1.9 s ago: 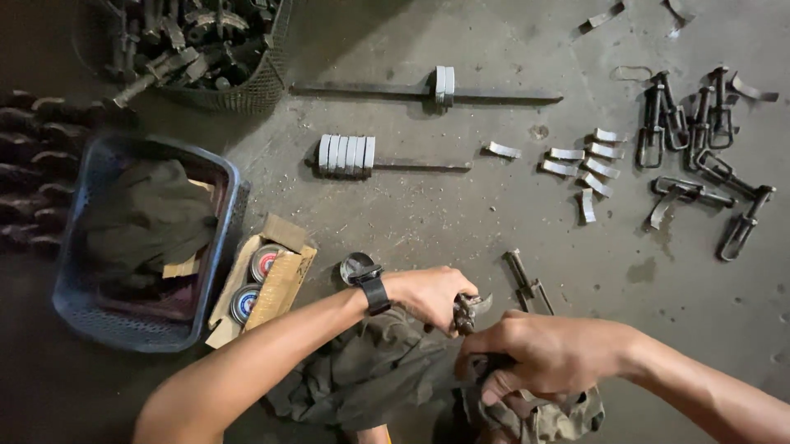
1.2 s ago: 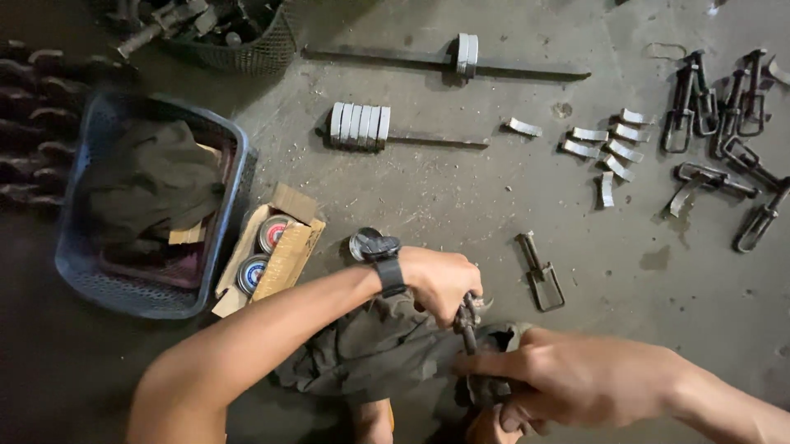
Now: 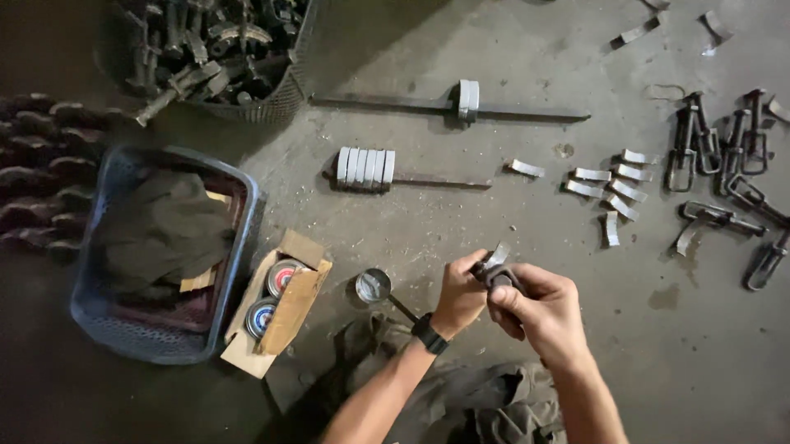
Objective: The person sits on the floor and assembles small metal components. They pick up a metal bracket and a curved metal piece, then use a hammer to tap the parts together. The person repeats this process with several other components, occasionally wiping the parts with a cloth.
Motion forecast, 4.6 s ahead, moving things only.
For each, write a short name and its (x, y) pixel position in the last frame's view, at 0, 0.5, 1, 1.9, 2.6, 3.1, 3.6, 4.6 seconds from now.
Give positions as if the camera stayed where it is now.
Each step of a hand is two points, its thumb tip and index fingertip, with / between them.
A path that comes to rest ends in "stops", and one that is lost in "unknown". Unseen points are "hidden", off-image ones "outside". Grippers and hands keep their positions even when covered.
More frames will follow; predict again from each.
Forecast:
dark screw clamp with loop frame: (496, 279) (481, 275) (484, 267) (472, 259) (482, 288) stops
curved brake shoe with lining: (491, 259) (467, 241) (482, 238) (452, 245) (349, 187) hidden hidden hidden
dark screw clamp with loop frame: (757, 132) (757, 132) (757, 132) (757, 132) (757, 132) (757, 132) (757, 132) outside
left hand: (508, 280)/(495, 274) (453, 271)/(457, 234) (458, 286)/(455, 266) (419, 259)/(425, 240) (331, 201)/(333, 190) outside (413, 157)/(424, 132) (446, 295)/(458, 270)
right hand: (495, 292)/(494, 293) (504, 304)/(513, 280) (500, 293)/(480, 297) (480, 276)/(495, 249) (473, 287)/(474, 271) (444, 319)/(439, 305) (679, 274)/(681, 269) outside

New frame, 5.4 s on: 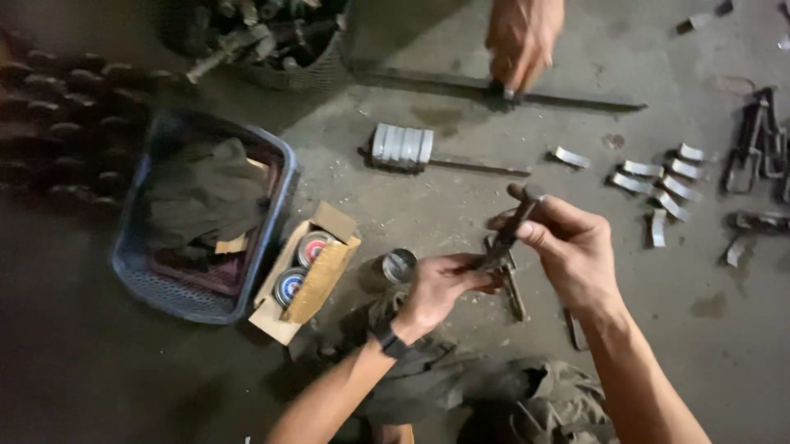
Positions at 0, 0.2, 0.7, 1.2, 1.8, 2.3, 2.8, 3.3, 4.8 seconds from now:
dark screw clamp with loop frame: (509, 234) (423, 213) (329, 197) (467, 190) (530, 228) (507, 244) (463, 267) (458, 283) (602, 354)
curved silver brake shoe: (426, 148) (426, 148) (447, 152) (507, 274) (498, 263) (499, 268) (468, 254) (466, 256) (492, 326)
small curved lining strip: (570, 158) (570, 158) (570, 158) (570, 158) (570, 158) (570, 158) (570, 158) (573, 161) (529, 314)
left hand: (482, 276)/(492, 260) (402, 255)/(407, 241) (331, 237)/(333, 226) (469, 274)/(468, 208) (484, 271)/(503, 254) (480, 267)/(499, 246) (464, 275)/(477, 247) (460, 271)/(476, 252) (485, 362)/(505, 317)
right hand: (520, 224)/(515, 195) (466, 181)/(457, 163) (448, 170)/(451, 164) (522, 315)/(536, 303) (540, 264)/(539, 239) (523, 284)/(529, 243) (698, 242)/(741, 224) (580, 163)/(590, 137) (533, 345)/(545, 331)

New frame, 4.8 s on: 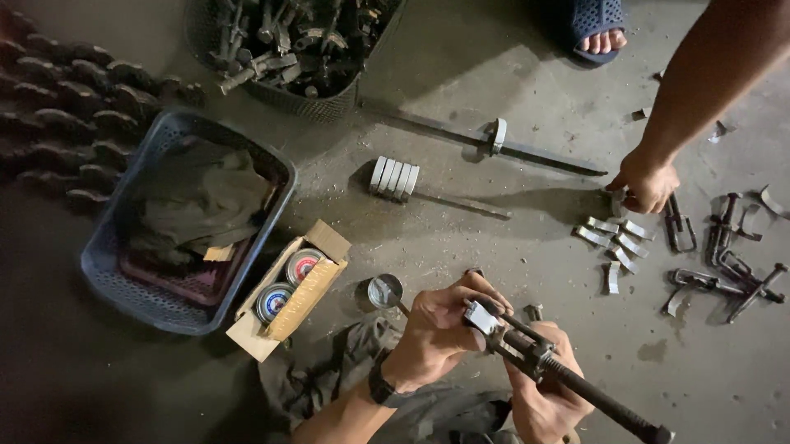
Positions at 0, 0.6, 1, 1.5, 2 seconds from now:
dark screw clamp with loop frame: (562, 372) (566, 376) (568, 375) (555, 338) (531, 251)
curved silver brake shoe: (481, 319) (483, 320) (491, 324) (488, 300) (512, 284)
small curved lining strip: (501, 333) (502, 333) (500, 327) (495, 305) (533, 293)
left hand: (478, 344)/(494, 308) (482, 349)/(498, 308) (497, 345)/(506, 313) (485, 313)/(497, 294) (489, 263)/(508, 258)
right hand: (509, 350)/(520, 337) (503, 350)/(520, 347) (500, 348)/(517, 348) (508, 342)/(520, 326) (538, 259)/(555, 226)

